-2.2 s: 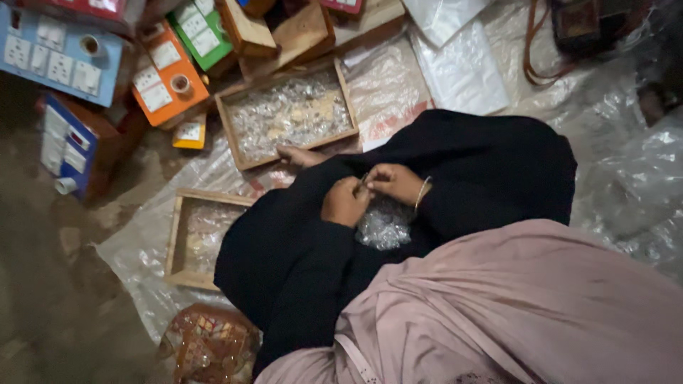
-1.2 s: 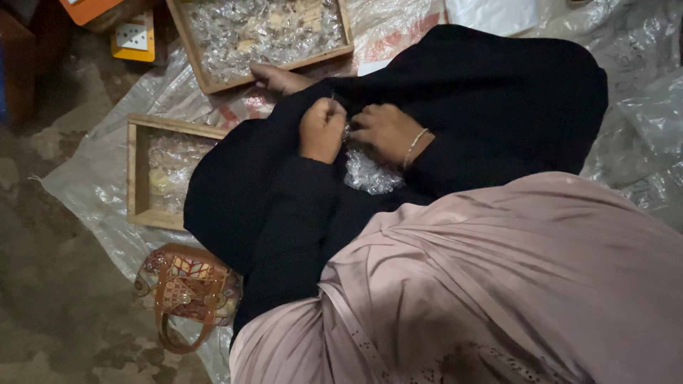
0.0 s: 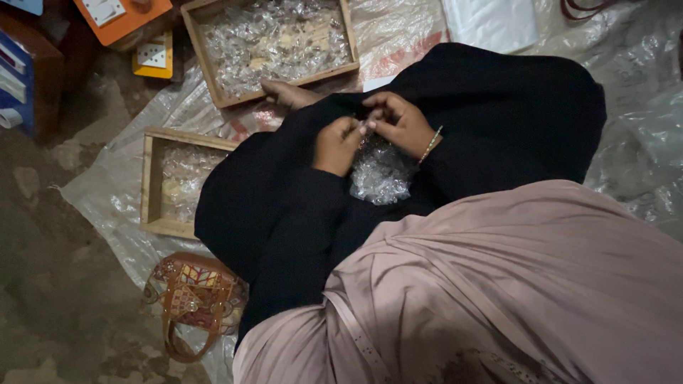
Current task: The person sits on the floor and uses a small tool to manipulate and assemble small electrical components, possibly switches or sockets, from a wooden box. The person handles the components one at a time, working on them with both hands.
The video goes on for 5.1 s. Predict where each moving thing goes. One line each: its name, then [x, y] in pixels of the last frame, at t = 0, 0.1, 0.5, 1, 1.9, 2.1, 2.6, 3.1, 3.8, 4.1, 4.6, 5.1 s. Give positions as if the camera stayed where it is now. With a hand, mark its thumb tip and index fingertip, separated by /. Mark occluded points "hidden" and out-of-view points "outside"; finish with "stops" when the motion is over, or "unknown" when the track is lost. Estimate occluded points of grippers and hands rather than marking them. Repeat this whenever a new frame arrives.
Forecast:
thin metal hand tool: [348, 119] [348, 119] [346, 120] [347, 119] [349, 116] [358, 118] [365, 127] [366, 127] [368, 126] [369, 122] [367, 125] [365, 129]
left hand: [365, 128]/[362, 131] [361, 125]/[361, 125] [361, 131]/[359, 131] [357, 129]/[356, 126] [354, 124]/[352, 124] [356, 128]/[356, 123] [362, 132]/[360, 131] [362, 132]/[360, 131] [363, 131]/[360, 134] [362, 131]/[360, 132] [342, 108]/[342, 110] [371, 136]/[360, 140]
right hand: [373, 125]/[369, 107] [369, 128]/[367, 116] [369, 136]/[372, 131] [375, 132]/[369, 131] [368, 132]/[361, 128] [375, 109]/[371, 111] [372, 120]/[369, 116] [370, 126]/[365, 107] [370, 137]/[370, 132] [373, 139]/[378, 136] [376, 157]/[376, 154] [376, 141]/[371, 133]

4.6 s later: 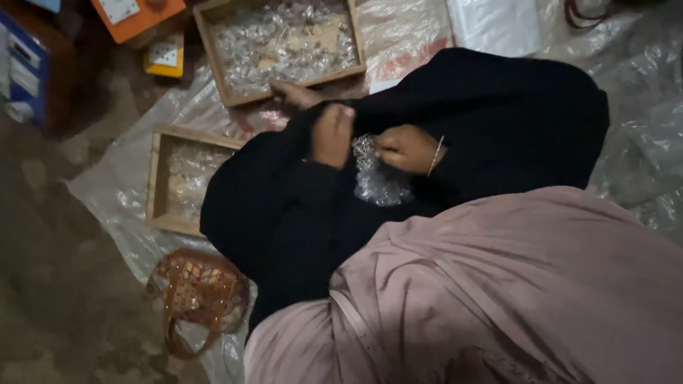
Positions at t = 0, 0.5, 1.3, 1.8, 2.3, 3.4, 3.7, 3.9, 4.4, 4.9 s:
thin metal hand tool: [371, 124] [370, 128] [361, 119] [362, 116] [366, 122] [358, 118] [346, 111] [334, 114] [356, 126] [354, 124]
left hand: [347, 107]/[347, 109] [375, 135]/[364, 139] [365, 130]/[360, 132] [368, 127]/[363, 125] [368, 130]/[362, 128] [363, 130]/[360, 128] [353, 129]/[350, 129] [343, 122]/[348, 112] [349, 133]/[348, 132] [351, 134]/[348, 130]
right hand: [379, 156]/[379, 153] [380, 140]/[375, 132] [375, 116]/[374, 112] [376, 122]/[373, 121] [374, 126]/[373, 126] [374, 133]/[368, 127] [381, 133]/[374, 126] [378, 135]/[374, 127] [378, 126]/[377, 119] [377, 129]/[374, 120]

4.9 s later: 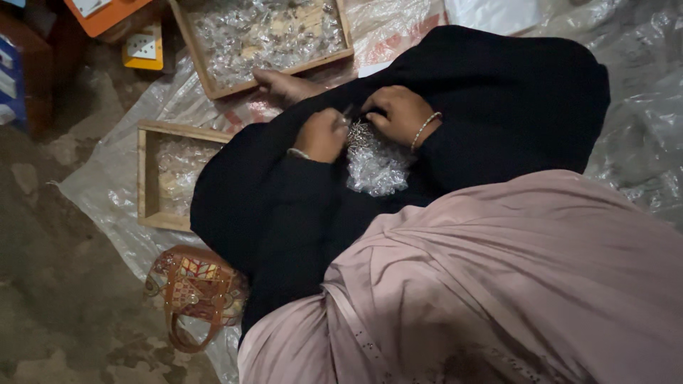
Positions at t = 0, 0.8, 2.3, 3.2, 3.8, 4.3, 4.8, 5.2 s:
left hand: [343, 125]/[340, 120] [161, 171]/[153, 169] [354, 171]/[356, 158] [353, 133]/[351, 134] [356, 135]/[358, 126] [354, 128]/[352, 122] [357, 134]/[348, 132] [356, 133]/[351, 133]
right hand: [369, 118]/[366, 109] [370, 119]/[367, 113] [369, 112]/[366, 105] [366, 127]/[358, 125] stops

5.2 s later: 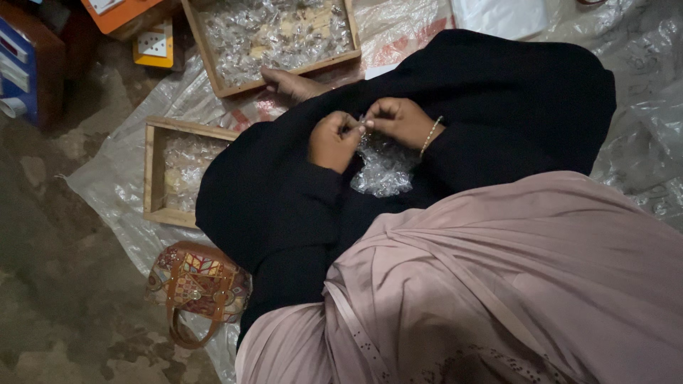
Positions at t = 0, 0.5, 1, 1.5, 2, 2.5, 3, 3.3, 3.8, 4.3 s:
thin metal hand tool: hidden hidden hidden hidden hidden hidden [355, 97] [363, 107] [360, 118] [357, 129]
left hand: [360, 129]/[355, 129] [362, 129]/[356, 127] [359, 127]/[356, 125] [356, 134]/[359, 111] [361, 128]/[362, 110] [363, 127]/[363, 112] [355, 114]/[352, 103] [366, 120]/[358, 120] [381, 134]/[376, 130] [365, 130]/[355, 130]
right hand: [368, 123]/[367, 122] [370, 125]/[372, 124] [366, 129]/[364, 127] [379, 94]/[376, 101] [382, 93]/[379, 98] [373, 99]/[374, 92] [367, 121]/[366, 110] [368, 124]/[371, 111] [375, 114]/[375, 108] [370, 120]/[368, 117]

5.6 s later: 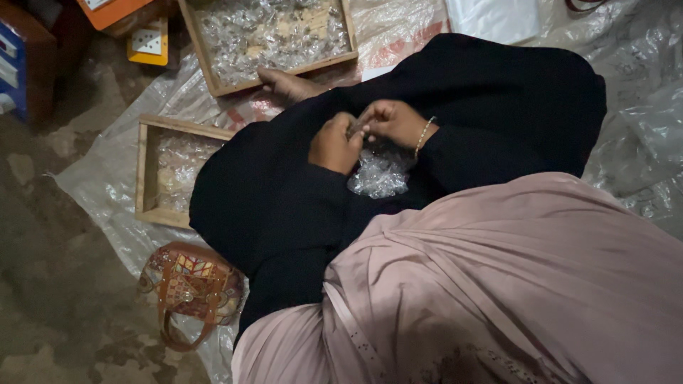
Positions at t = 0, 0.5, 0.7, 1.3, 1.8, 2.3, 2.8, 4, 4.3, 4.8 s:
thin metal hand tool: [354, 124] [327, 106] [333, 108] [347, 119] [344, 118] [346, 117] [346, 118] [345, 120] [359, 119] [357, 128]
left hand: [359, 132]/[352, 129] [334, 124]/[338, 117] [348, 122]/[338, 127] [355, 130]/[346, 125] [353, 127]/[349, 128] [358, 129]/[355, 126] [360, 130]/[357, 127] [357, 131]/[350, 130] [355, 130]/[353, 130] [357, 138]/[353, 134]
right hand: [365, 126]/[360, 124] [367, 138]/[365, 128] [357, 140]/[360, 130] [368, 131]/[369, 125] [372, 123]/[367, 125] [365, 119]/[365, 121] [362, 128]/[369, 126] [366, 120]/[363, 120] [370, 109]/[369, 111] [371, 130]/[366, 120]

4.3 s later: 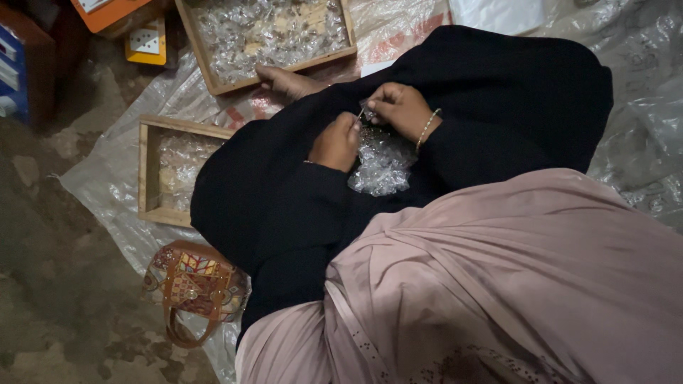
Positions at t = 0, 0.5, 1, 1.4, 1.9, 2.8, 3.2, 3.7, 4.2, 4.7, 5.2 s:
thin metal hand tool: [360, 114] [358, 123] [359, 108] [325, 103] [354, 116] [346, 110] [352, 112] [356, 111] [352, 114] [350, 111] [321, 102]
left hand: [356, 125]/[354, 125] [358, 133]/[354, 129] [355, 123]/[353, 122] [329, 110]/[326, 114] [359, 126]/[353, 117] [353, 121]/[348, 122] [352, 125]/[344, 122] [347, 124]/[344, 127] [349, 128]/[343, 127] [359, 126]/[352, 121] [338, 114]/[339, 108]
right hand: [371, 104]/[370, 105] [372, 124]/[367, 114] [360, 121]/[362, 97] [365, 140]/[369, 138] [363, 130]/[371, 127] [361, 119]/[362, 122] [363, 127]/[368, 130] [367, 128]/[365, 132] [367, 119]/[368, 117] [365, 120]/[365, 117] [361, 158]/[354, 141]

